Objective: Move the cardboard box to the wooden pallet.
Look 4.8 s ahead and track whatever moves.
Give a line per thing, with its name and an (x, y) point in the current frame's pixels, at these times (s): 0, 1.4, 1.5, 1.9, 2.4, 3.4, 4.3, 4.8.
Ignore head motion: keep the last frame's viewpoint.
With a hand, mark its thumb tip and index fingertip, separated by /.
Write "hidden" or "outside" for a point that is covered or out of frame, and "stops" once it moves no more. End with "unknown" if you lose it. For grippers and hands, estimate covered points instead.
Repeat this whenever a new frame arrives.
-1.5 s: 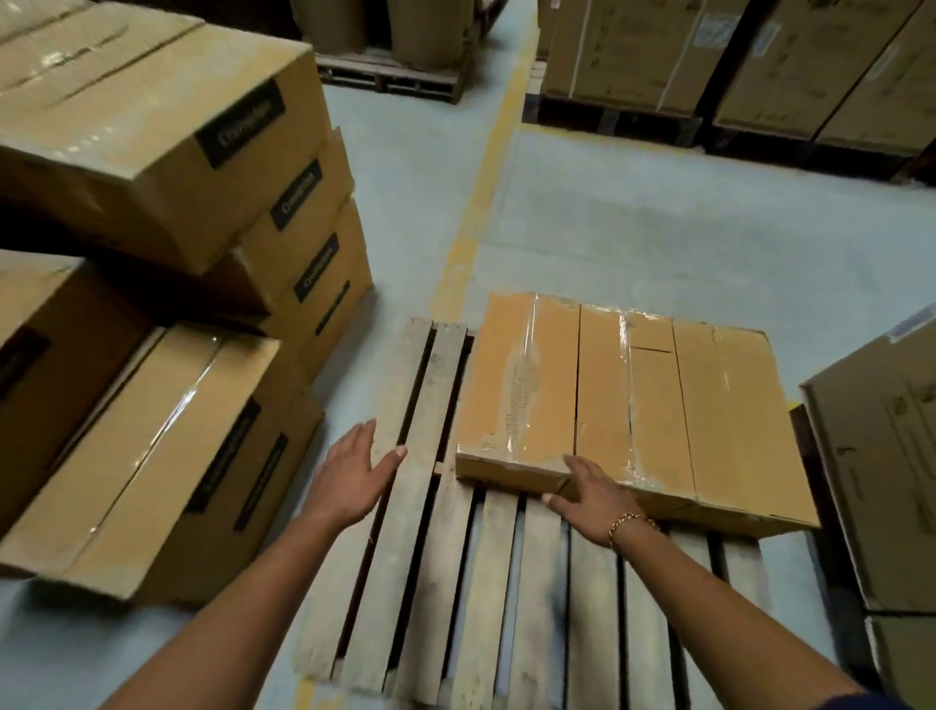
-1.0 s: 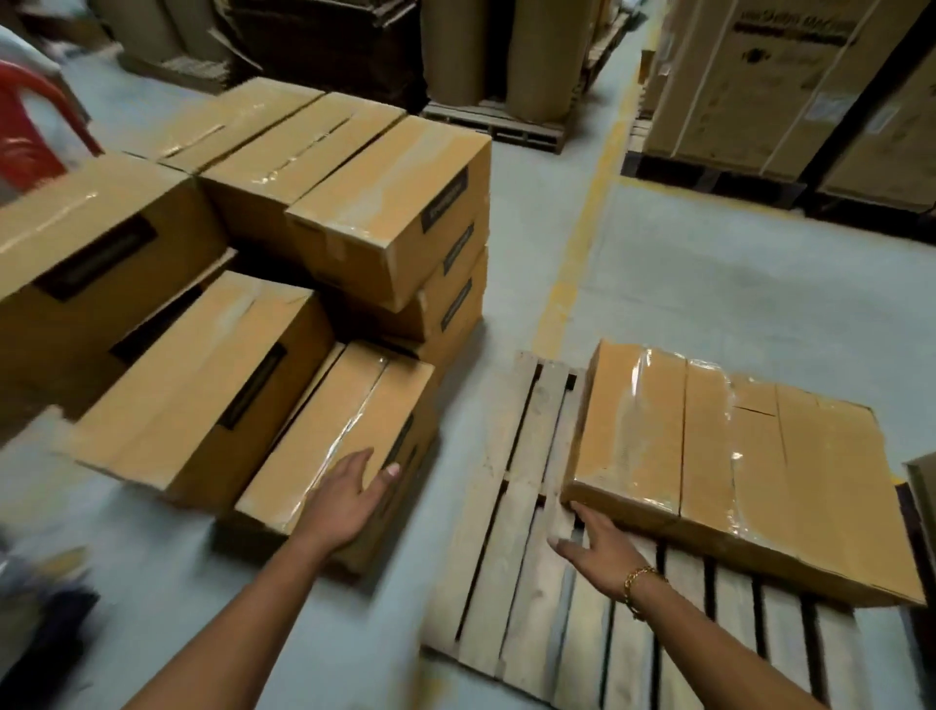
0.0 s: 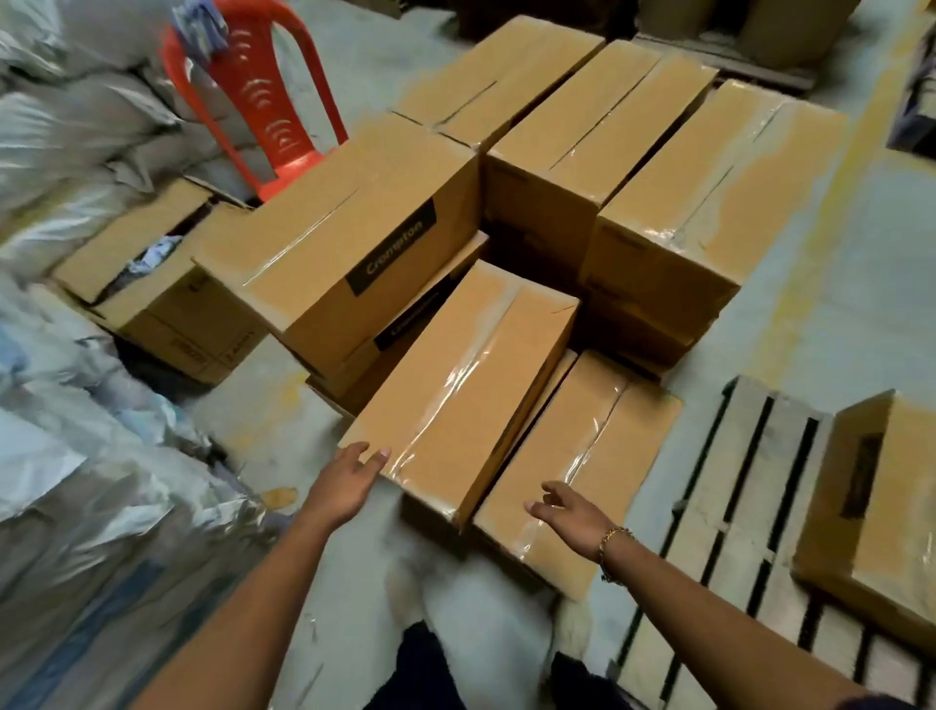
taped brown cardboard box: (465, 388) (505, 430) (532, 457) (698, 600) (779, 597) (782, 485) (787, 464) (794, 464)
left hand: (386, 446)/(369, 442) (403, 462)/(384, 444) (425, 508)/(405, 474) outside/(584, 637) (777, 640)/(742, 603) (765, 566)/(745, 516) (733, 535)/(732, 488) (758, 520)/(731, 488)
right hand: (525, 499)/(539, 484) (535, 533)/(567, 523) (572, 597)/(599, 570) outside outside (835, 591)/(853, 582) (809, 583)/(861, 561) (809, 577)/(860, 556)

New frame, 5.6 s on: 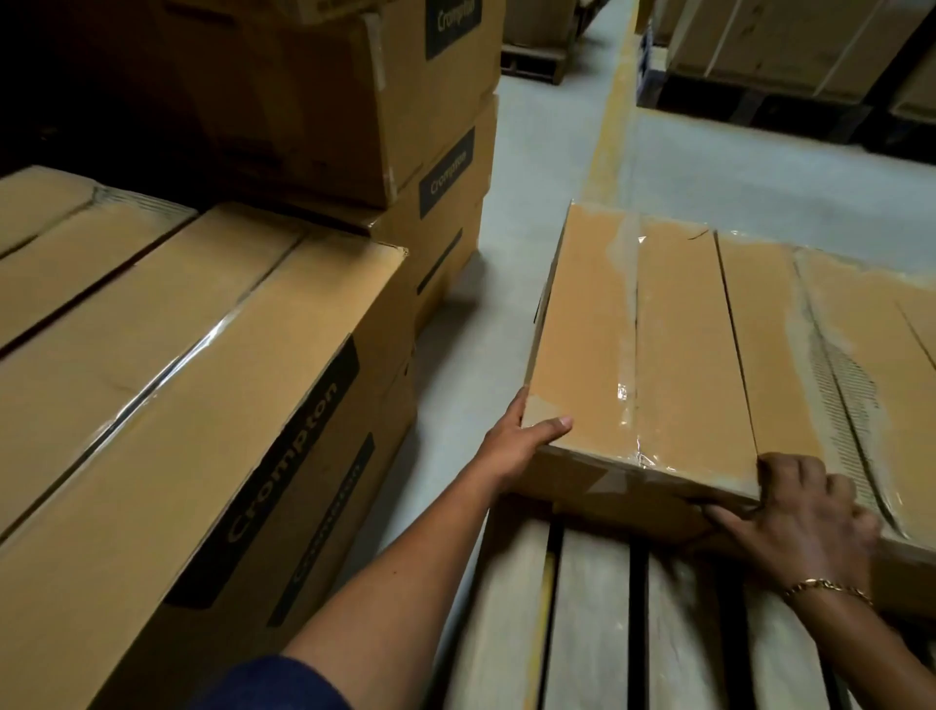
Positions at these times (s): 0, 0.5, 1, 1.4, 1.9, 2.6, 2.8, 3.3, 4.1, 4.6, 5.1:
taped brown cardboard box: (641, 359) (641, 355) (634, 350) (634, 342) (630, 342) (631, 353) (630, 353) (630, 354) (632, 350) (636, 353) (633, 342)
left hand: (574, 413)/(528, 382) (506, 429)/(510, 446) (512, 422)/(527, 438) (513, 419)/(532, 432) (512, 420)/(534, 429) (509, 434)/(535, 444) (510, 429)/(533, 440) (507, 429)/(526, 440) (524, 371)/(543, 394) (570, 459)/(546, 367) (565, 431)/(525, 356)
right hand: (705, 519)/(765, 482) (693, 489)/(755, 436) (695, 485)/(733, 418) (689, 477)/(734, 410) (697, 470)/(734, 415) (701, 483)/(731, 441) (704, 483)/(733, 435) (703, 486)/(750, 439) stops

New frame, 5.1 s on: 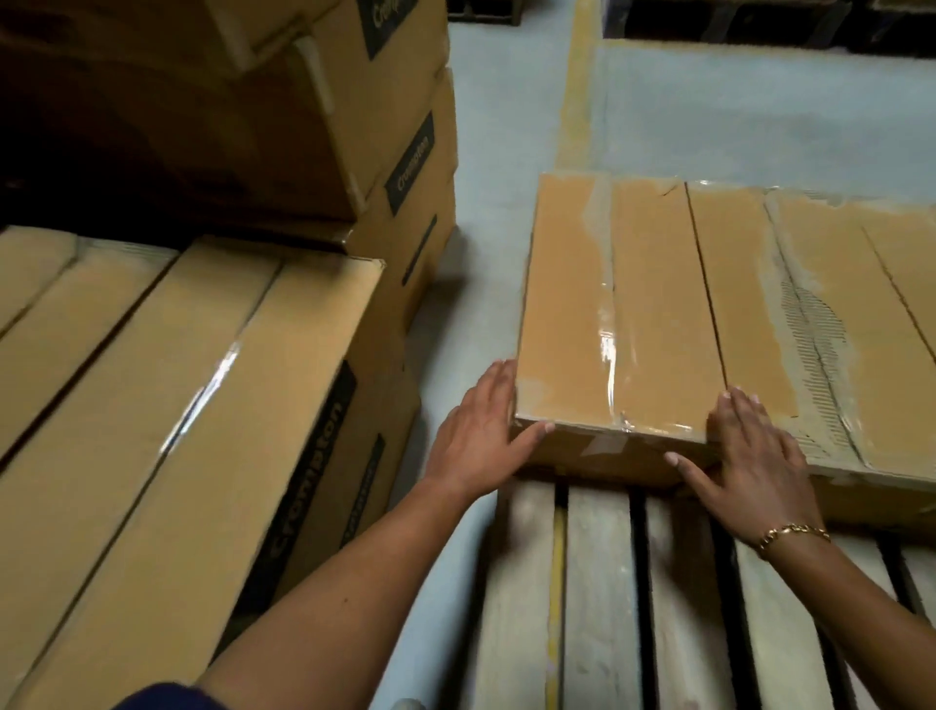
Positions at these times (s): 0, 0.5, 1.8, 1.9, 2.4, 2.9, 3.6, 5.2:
taped brown cardboard box: (190, 447) (190, 447) (183, 448) (178, 449) (66, 705) hidden outside outside
left hand: (551, 418)/(509, 352) (19, 658)/(48, 598) outside outside outside unknown
right hand: (676, 451)/(727, 394) outside/(454, 593) (87, 690)/(210, 657) (131, 701)/(214, 663) outside unknown

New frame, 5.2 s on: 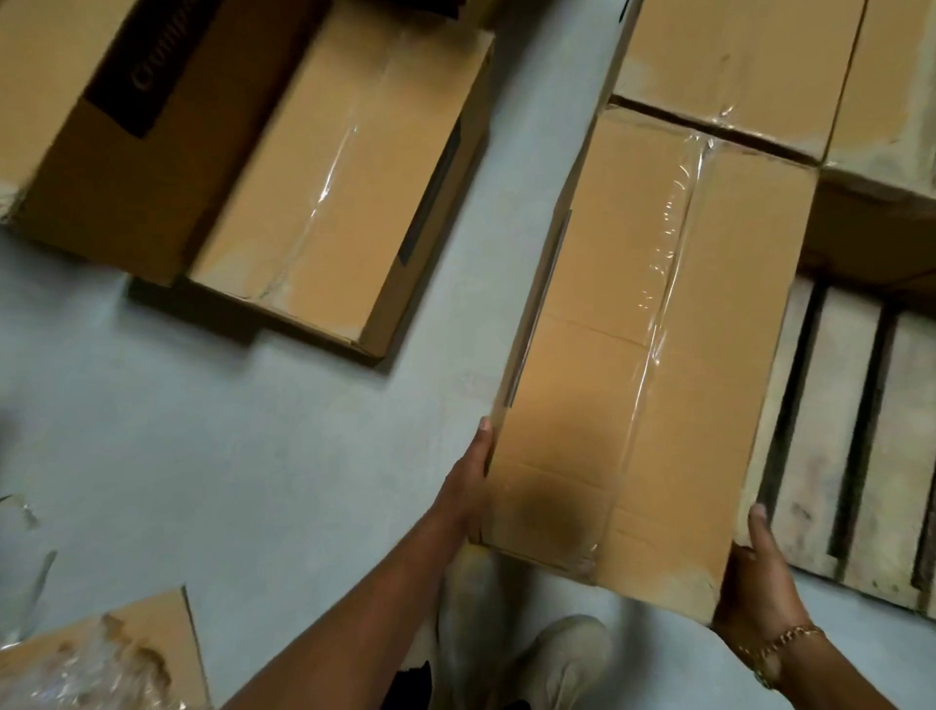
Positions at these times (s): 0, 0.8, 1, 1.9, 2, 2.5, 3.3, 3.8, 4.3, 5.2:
taped brown cardboard box: (658, 351) hidden hidden hidden hidden (638, 358) (634, 356) (627, 330) stops
taped brown cardboard box: (117, 102) (117, 102) (117, 102) (117, 102) (117, 102) (117, 102) (117, 102) (117, 102) (117, 102) (214, 79)

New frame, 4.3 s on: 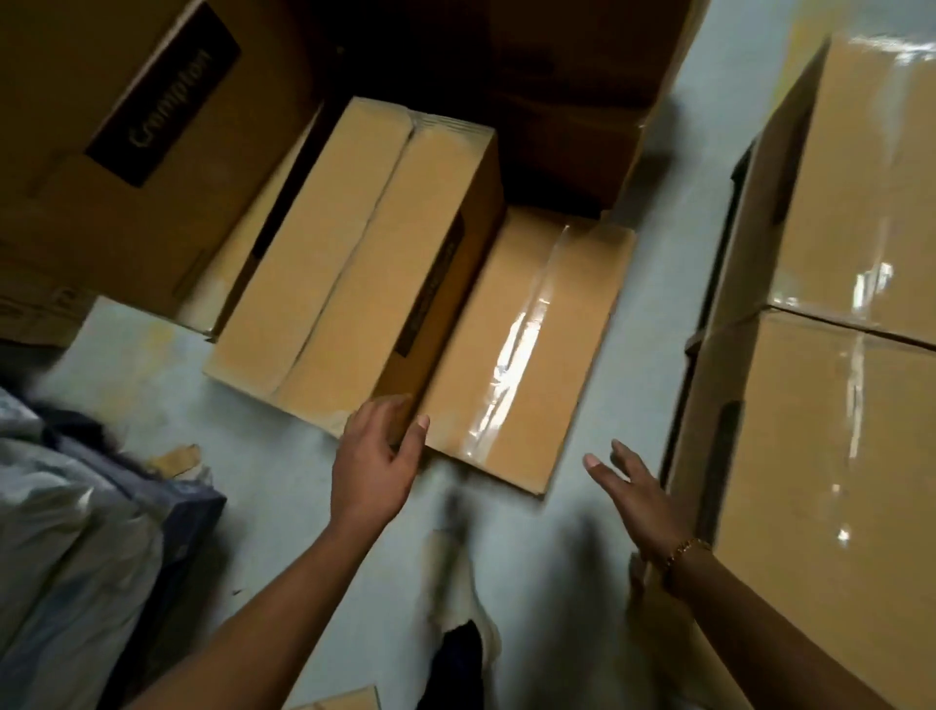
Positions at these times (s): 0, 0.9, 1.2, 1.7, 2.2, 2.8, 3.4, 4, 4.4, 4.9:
taped brown cardboard box: (363, 266) (367, 253) (397, 273) (415, 279) (540, 370) outside outside outside outside outside
left hand: (420, 414)/(412, 396) (266, 332)/(229, 320) (311, 360)/(300, 360) (331, 381)/(320, 364) (424, 554)/(393, 477) outside outside outside outside outside
right hand: (587, 453)/(607, 432) (354, 359)/(376, 359) (424, 365)/(449, 358) (456, 391)/(489, 367) (627, 588)/(662, 513) outside unknown

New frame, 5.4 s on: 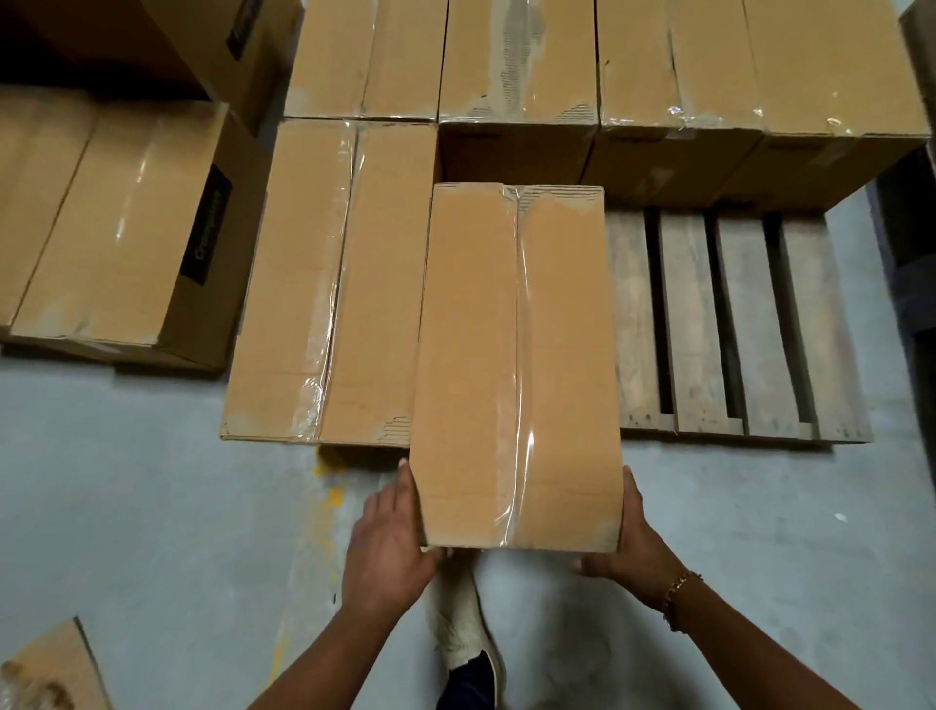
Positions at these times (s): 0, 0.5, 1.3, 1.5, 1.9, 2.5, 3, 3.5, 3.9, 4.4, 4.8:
taped brown cardboard box: (516, 363) (516, 330) (517, 291) (518, 292) (516, 289) (509, 298) (509, 298) (509, 298) (509, 298) hidden hidden
taped brown cardboard box: (135, 231) (135, 231) (135, 231) (135, 231) (135, 231) (135, 231) (135, 231) (135, 231) (135, 231) (142, 221) (159, 233)
left hand: (456, 541)/(403, 457) (447, 507)/(403, 420) (447, 461)/(409, 388) (437, 462)/(408, 385) (436, 461)/(409, 385) (380, 433)/(341, 380) (69, 478)/(37, 438) outside outside (19, 309)/(14, 328) (47, 301)/(59, 320)
right hand: (567, 572)/(614, 464) (569, 504)/(600, 427) (576, 466)/(610, 390) (575, 466)/(609, 388) (576, 465)/(610, 386) (568, 448)/(612, 373) (354, 446)/(402, 367) (66, 342)/(148, 296) (88, 294)/(149, 278) (137, 315)/(178, 306) (173, 310)/(196, 313)

